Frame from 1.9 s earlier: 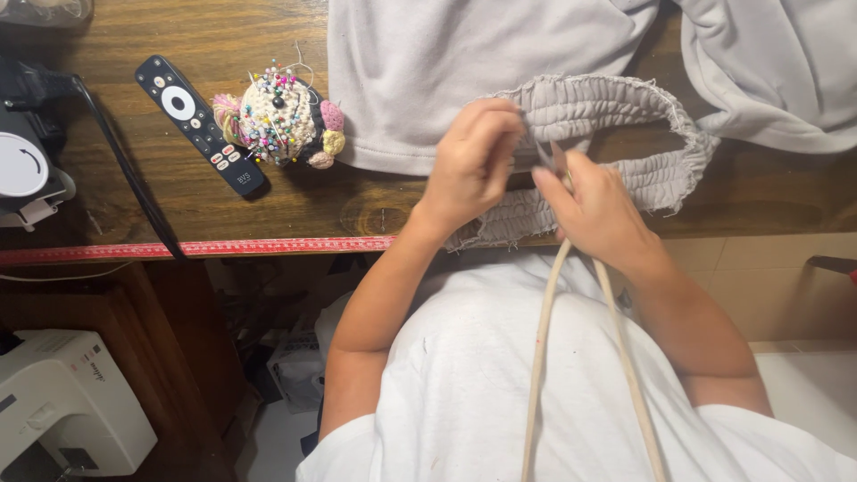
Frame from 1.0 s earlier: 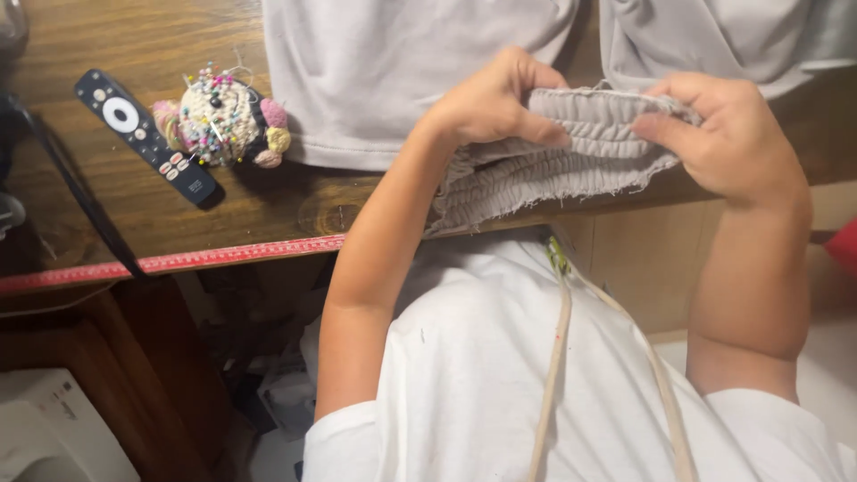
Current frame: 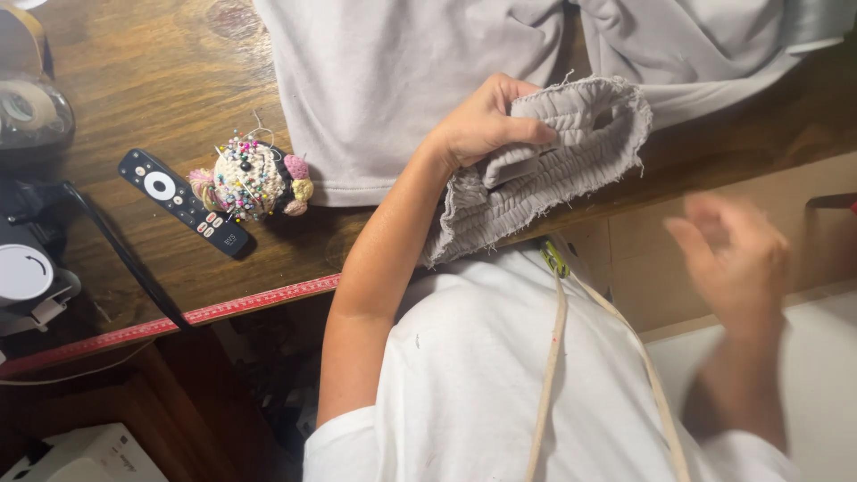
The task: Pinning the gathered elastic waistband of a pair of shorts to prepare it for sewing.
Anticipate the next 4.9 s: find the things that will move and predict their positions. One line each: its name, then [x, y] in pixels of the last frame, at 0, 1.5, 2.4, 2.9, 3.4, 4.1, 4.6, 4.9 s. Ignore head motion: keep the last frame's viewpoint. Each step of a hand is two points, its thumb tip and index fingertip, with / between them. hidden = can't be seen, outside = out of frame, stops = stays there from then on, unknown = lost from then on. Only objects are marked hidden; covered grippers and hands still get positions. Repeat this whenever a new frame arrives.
grey gathered elastic waistband: [552, 154] [524, 163] [552, 233] [538, 244] [530, 227] [525, 221] [523, 233] [536, 243]
left hand: [554, 142]/[560, 134] [479, 134]/[478, 138] [538, 191]/[555, 191] [540, 220]/[537, 212] [506, 229]/[511, 235] [451, 212]/[460, 215] [507, 177]/[520, 155] [544, 187]/[543, 171]
right hand: [666, 228]/[691, 208] [573, 116]/[568, 112] [584, 165]/[582, 166] [562, 210]/[574, 192] [597, 218]/[582, 221] [627, 192]/[608, 208] [568, 166]/[545, 175] [556, 174]/[560, 169]

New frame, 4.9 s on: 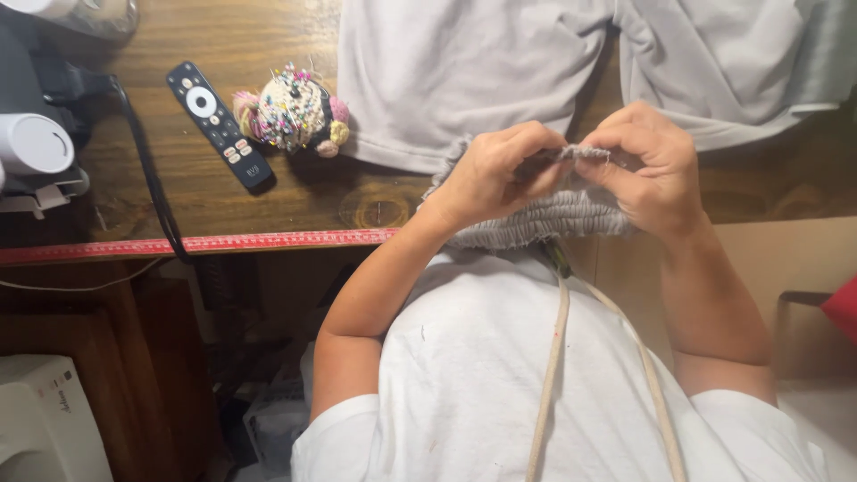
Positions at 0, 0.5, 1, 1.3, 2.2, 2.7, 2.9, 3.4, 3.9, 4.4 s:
grey gathered elastic waistband: [549, 208] [536, 190] [483, 198] [458, 195] [524, 15] outside outside outside outside outside
grey shorts: [556, 60] [581, 8] [568, 19] [568, 47] [583, 34] outside outside outside outside outside
grey thread cone: [820, 64] [820, 64] [820, 64] [768, 140] outside stops
left hand: [563, 163]/[565, 148] [537, 131]/[536, 126] [443, 110]/[437, 102] [398, 139]/[391, 137] outside outside outside outside outside outside
right hand: [574, 158]/[579, 153] [550, 104]/[533, 68] [702, 69]/[775, 14] [732, 151]/[795, 101] outside outside outside outside outside outside

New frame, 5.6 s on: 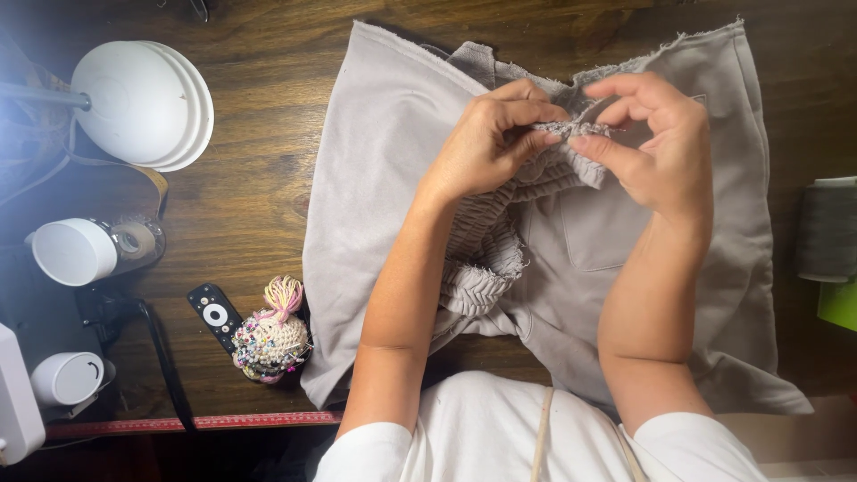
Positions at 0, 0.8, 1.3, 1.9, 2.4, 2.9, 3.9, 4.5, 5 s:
grey gathered elastic waistband: [489, 208] [505, 244] [536, 220] [567, 198] [500, 215] [491, 211] [497, 205] stops
grey shorts: [542, 221] [537, 223] [559, 200] [579, 178] [541, 229] [536, 218] stops
sewing pin: hidden hidden hidden hidden [583, 122] [561, 94] hidden hidden hidden
left hand: [560, 133]/[570, 119] [563, 111]/[567, 105] unknown
right hand: [569, 137]/[591, 90] [577, 120]/[592, 97] [315, 285]/[299, 274] [307, 312]/[282, 309] [601, 97]/[604, 98] [579, 81]/[585, 88] [586, 80]/[591, 91] [633, 58]/[638, 64] [598, 78]/[619, 90]

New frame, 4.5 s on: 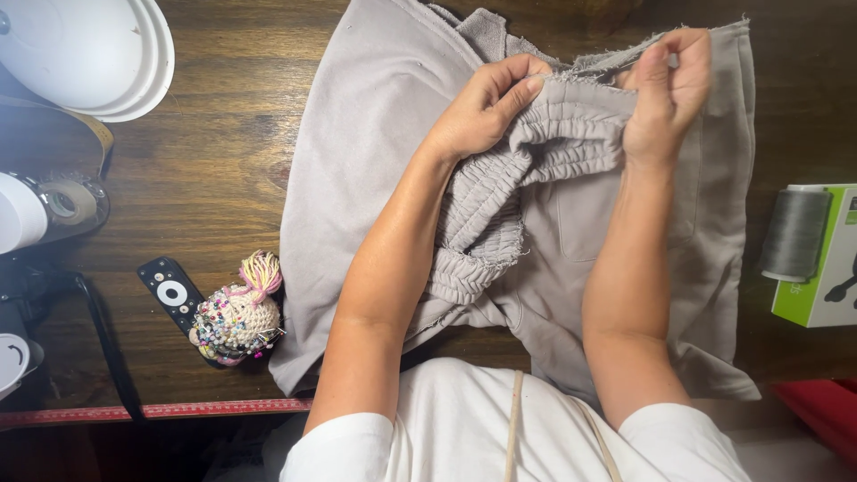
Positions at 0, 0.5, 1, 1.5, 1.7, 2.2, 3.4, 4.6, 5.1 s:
left hand: [542, 81]/[550, 95] [556, 88]/[559, 98] [559, 88]/[562, 95] [553, 93]/[559, 92] [549, 90]/[567, 89] [554, 112]/[570, 104] [557, 119]/[567, 111] [562, 113]/[554, 115] [556, 111]/[557, 91]
right hand: [655, 44]/[655, 51] [623, 60]/[641, 76] [572, 101]/[599, 106] [549, 131]/[578, 134] [547, 109]/[575, 112] [559, 101]/[585, 110] [591, 111]/[619, 112] [576, 120]/[608, 113] [569, 147]/[601, 145]

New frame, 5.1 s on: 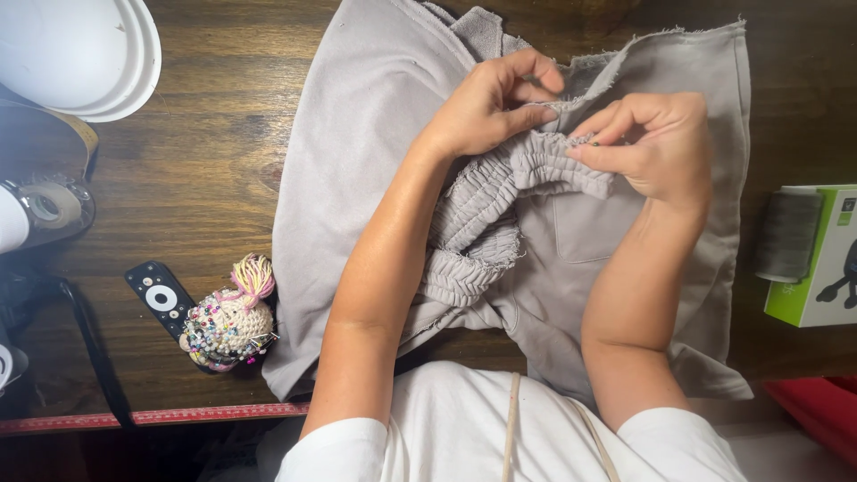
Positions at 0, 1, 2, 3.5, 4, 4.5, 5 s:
left hand: [554, 114]/[555, 95] [573, 145]/[576, 95] [581, 116]/[575, 109] [578, 119]/[584, 105] [577, 108]/[574, 109] [570, 106]/[550, 119] [546, 92]/[540, 85]
right hand: [566, 151]/[599, 149] [576, 116]/[610, 120] [581, 104]/[611, 111] [586, 77]/[618, 92] [573, 85]/[596, 97] [551, 109]/[573, 105] [546, 99]/[566, 101]

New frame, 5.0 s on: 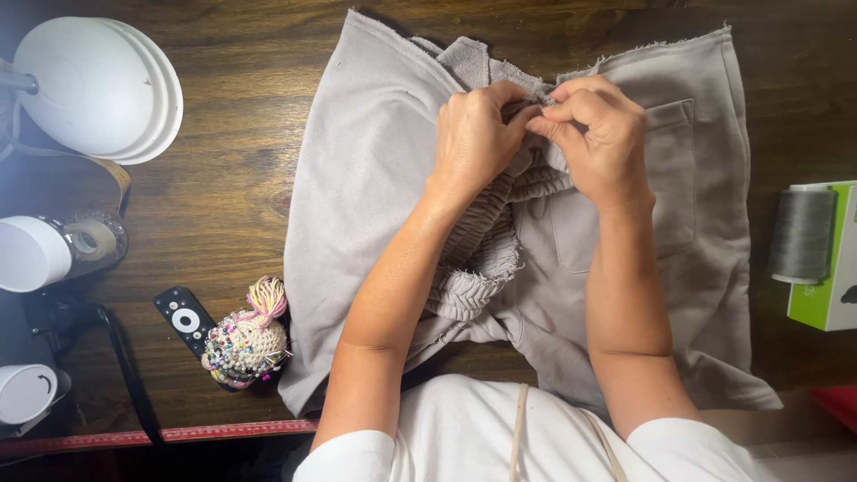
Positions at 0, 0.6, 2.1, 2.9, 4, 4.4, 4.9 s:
left hand: [532, 109]/[527, 104] [551, 117]/[544, 106] [557, 136]/[543, 125] [556, 135]/[548, 117] [546, 140]/[528, 106] [550, 142]/[535, 116] [550, 132]/[530, 112]
right hand: [529, 117]/[548, 118] [547, 97]/[563, 102] [577, 71]/[588, 93] [573, 70]/[586, 98] [563, 80]/[586, 105] [556, 87]/[583, 108] [568, 75]/[589, 102]

